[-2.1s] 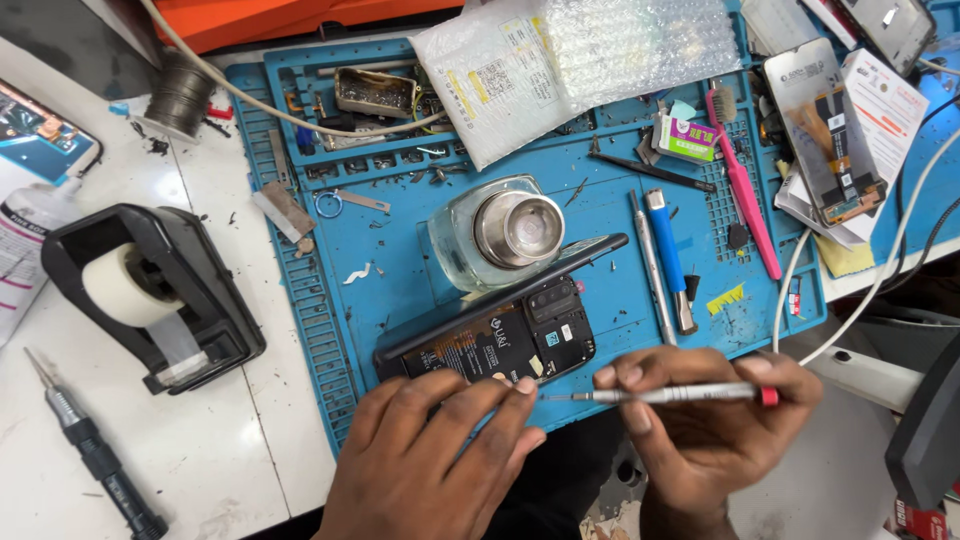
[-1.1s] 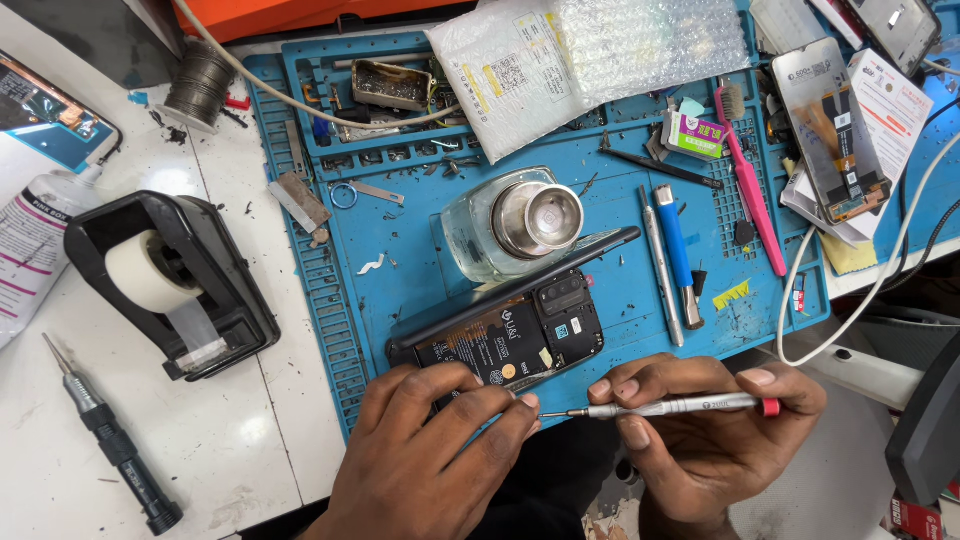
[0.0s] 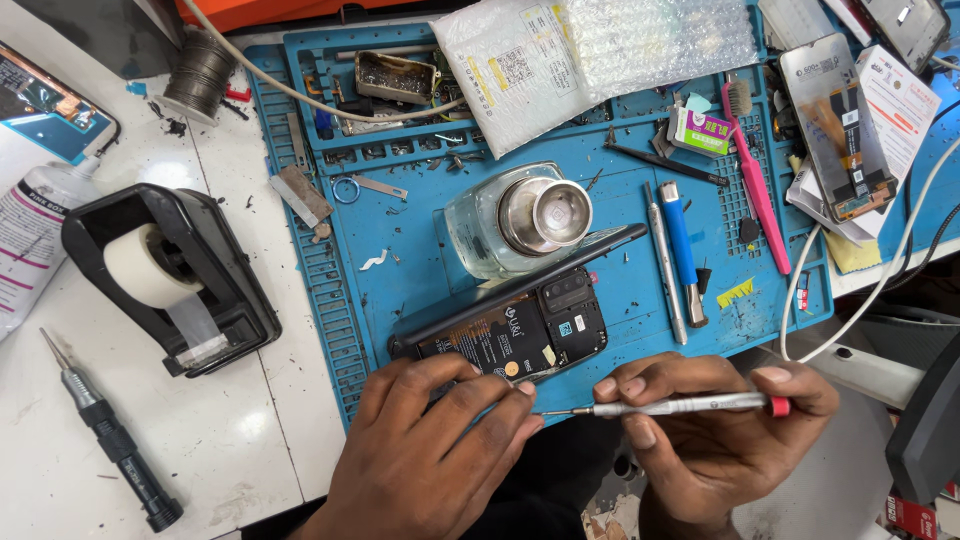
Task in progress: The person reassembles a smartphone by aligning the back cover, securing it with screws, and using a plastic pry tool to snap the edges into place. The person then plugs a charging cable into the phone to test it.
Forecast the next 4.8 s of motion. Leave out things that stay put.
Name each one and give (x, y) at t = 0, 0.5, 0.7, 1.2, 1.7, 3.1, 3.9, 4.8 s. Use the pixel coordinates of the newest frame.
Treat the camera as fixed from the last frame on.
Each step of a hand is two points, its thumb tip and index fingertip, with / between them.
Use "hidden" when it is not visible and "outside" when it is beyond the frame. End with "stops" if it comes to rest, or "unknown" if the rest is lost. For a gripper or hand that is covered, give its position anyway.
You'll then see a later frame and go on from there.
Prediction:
silver screwdriver with red cap: (678, 405) (693, 341) (692, 336) (670, 334) (666, 341) (648, 323) (654, 331) (739, 248)
smartphone body: (510, 332) (504, 348) (504, 349) (506, 349) (505, 352) (507, 360) (507, 359) (503, 346)
left hand: (532, 440)/(520, 401) (515, 480)/(488, 443) (516, 480)/(489, 442) (518, 482)/(491, 443) (519, 482)/(491, 445) (521, 496)/(491, 455) (520, 494)/(491, 454) (466, 430)/(435, 394)
right hand: (641, 401)/(762, 367) (656, 338)/(770, 312) (651, 331)/(766, 307) (630, 335)/(727, 305) (623, 331)/(689, 313) (614, 341)/(690, 322) (625, 334)/(686, 318) (734, 247)/(743, 226)

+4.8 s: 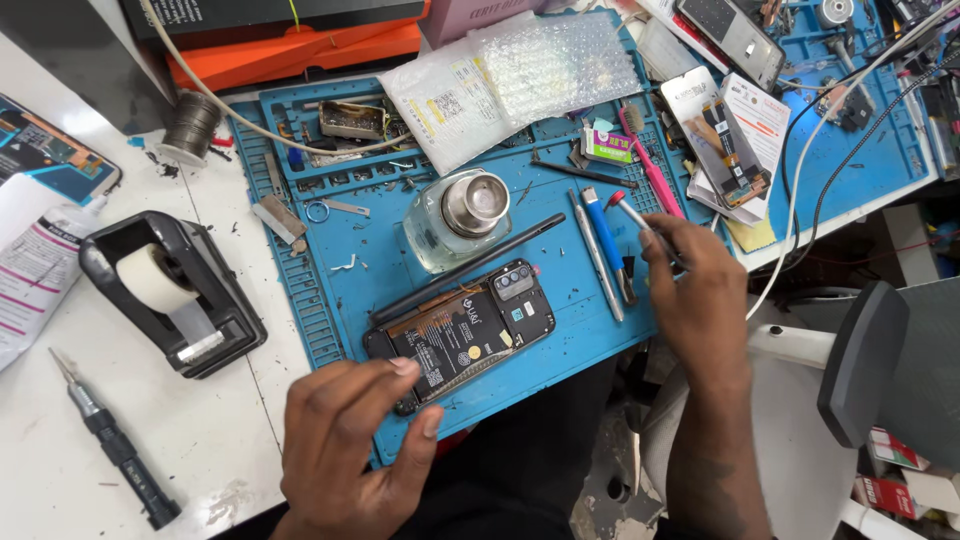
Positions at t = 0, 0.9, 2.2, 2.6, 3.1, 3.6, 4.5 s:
silver screwdriver with red cap: (648, 233) (635, 245) stops
blue-handled brush: (606, 243) (606, 243) (522, 275) (558, 271) (654, 291) (582, 287) (579, 285)
left hand: (441, 405)/(410, 373) (404, 308)/(381, 265) (386, 296)/(382, 269) (387, 297)/(383, 270) (392, 296)/(384, 271) (394, 293)/(390, 267) (395, 296)/(399, 263)
right hand: (649, 235)/(653, 218) (640, 253)/(649, 244) (532, 304)/(541, 274) (578, 294)/(586, 263) (636, 292)/(638, 276) (571, 280)/(573, 253) (562, 274)/(574, 247)

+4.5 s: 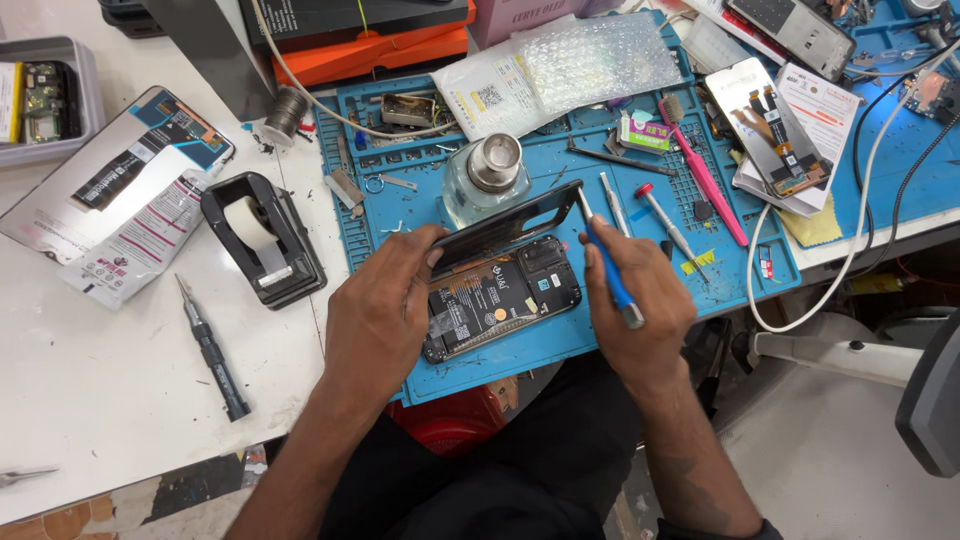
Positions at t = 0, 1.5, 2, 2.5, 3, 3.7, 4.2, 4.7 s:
blue-handled brush: (607, 261) (593, 257) (484, 317) (554, 288) (564, 283) (566, 285) (560, 284) (577, 279)
left hand: (434, 261)/(439, 230) (430, 261)/(438, 228) (426, 242)/(437, 228) (431, 247)/(437, 234) stops
right hand: (590, 248)/(598, 220) (580, 247)/(591, 211) (476, 313)/(469, 271) (535, 279)/(537, 245) (549, 273)/(548, 243) (547, 273)/(544, 243) (544, 269)/(541, 240) (565, 260)/(564, 233)

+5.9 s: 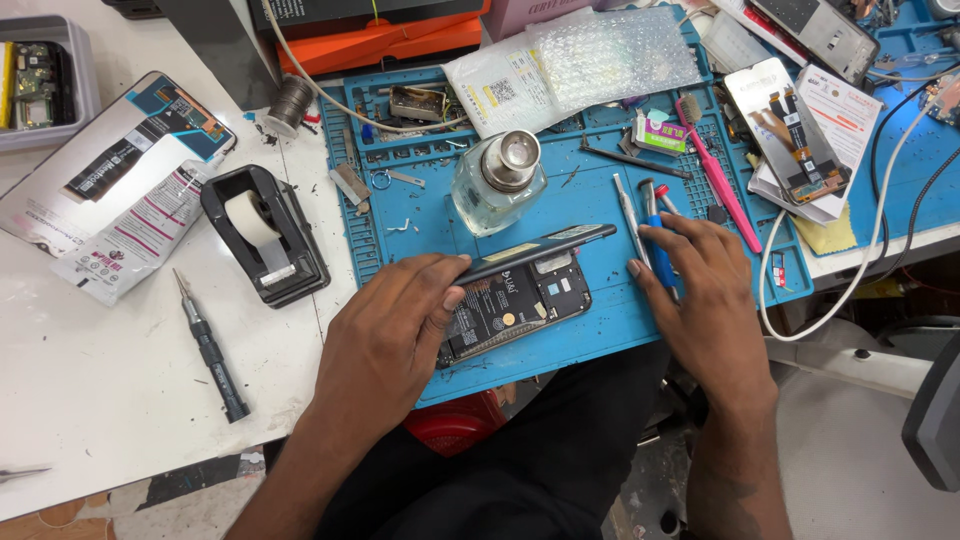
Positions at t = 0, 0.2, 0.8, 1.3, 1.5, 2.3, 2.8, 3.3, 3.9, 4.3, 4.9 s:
smartphone body: (510, 306) (510, 306) (497, 266) (502, 293) (509, 316) hidden hidden (522, 303) (525, 323) (511, 341) (510, 344)
dark phone back cover with stickers: (525, 253) (525, 250) (509, 239) (516, 275) (518, 286) (530, 309) (529, 299) (522, 285) (519, 292) (503, 305) (501, 302)
left hand: (460, 293)/(460, 262) (457, 286)/(458, 255) (445, 274)/(444, 252) (453, 305)/(448, 277) (465, 328)/(453, 289) (466, 345)/(469, 314) (471, 336)/(474, 305) (481, 331)/(468, 287) (480, 363)/(480, 311) (447, 394)/(470, 348) (485, 376)/(458, 286)
right hand: (634, 270)/(647, 230) (636, 268)/(651, 226) (575, 282)/(570, 253) (591, 308)/(599, 282) (594, 327)/(604, 302) (574, 347)/(587, 310) (577, 357)/(592, 308) (592, 331)/(601, 258) (612, 298)/(619, 258) (594, 331)/(593, 302) (581, 331)/(580, 292)

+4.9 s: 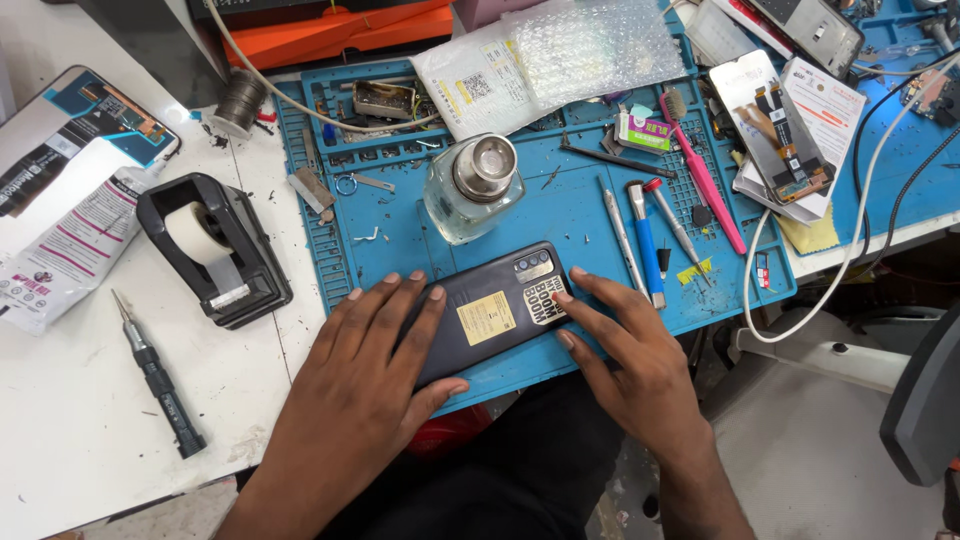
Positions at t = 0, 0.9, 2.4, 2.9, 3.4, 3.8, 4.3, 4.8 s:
smartphone body: (489, 357) (485, 349) (529, 378) (516, 390) (473, 390) (471, 388) (496, 420) (507, 426)
dark phone back cover with stickers: (478, 312) (473, 309) (532, 387) (517, 403) (478, 409) (474, 415) (510, 463) (523, 482)
left hand: (463, 391)/(432, 297) (447, 378)/(431, 288) (507, 421)/(497, 380) (511, 429)/(492, 402) (476, 437)/(456, 413) (462, 420)/(444, 364) (507, 488)/(483, 431) (522, 513)/(499, 456)
right hand: (563, 339)/(561, 299) (548, 343)/(544, 296) (551, 395)/(554, 365) (535, 417)/(538, 380) (510, 425)/(498, 379) (518, 404)/(509, 353) (522, 462)/(527, 400) (539, 487)/(551, 428)

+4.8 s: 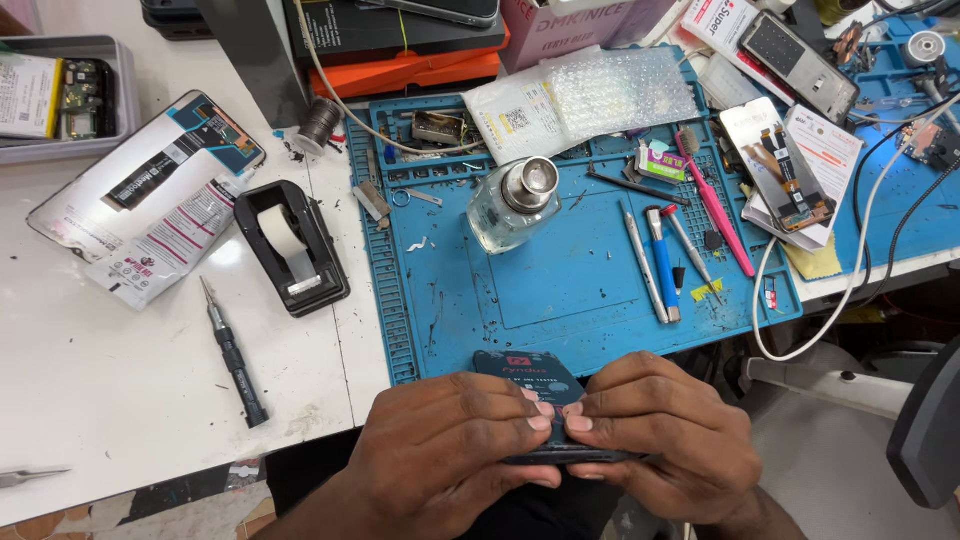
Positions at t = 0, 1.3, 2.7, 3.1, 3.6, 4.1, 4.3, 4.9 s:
smartphone body: (546, 405) (567, 397) (562, 379) (523, 376) (514, 368) (486, 363) (483, 362) (564, 403)
dark phone back cover with stickers: (558, 456) (580, 454) (562, 393) (523, 394) (515, 383) (487, 376) (481, 375) (567, 447)
left hand: (558, 481)/(540, 428) (581, 457)/(577, 417) (536, 411)/(535, 375) (507, 411)/(500, 383) (469, 398)/(462, 363) (474, 396)/(465, 372) (467, 396)/(459, 357) (557, 473)/(547, 424)
right hand: (570, 467)/(582, 412) (579, 465)/(607, 426) (569, 406)/(581, 385) (536, 413)/(549, 381) (536, 404)/(539, 361) (502, 397)/(505, 370) (504, 400)/(503, 364) (591, 416)/(594, 384)

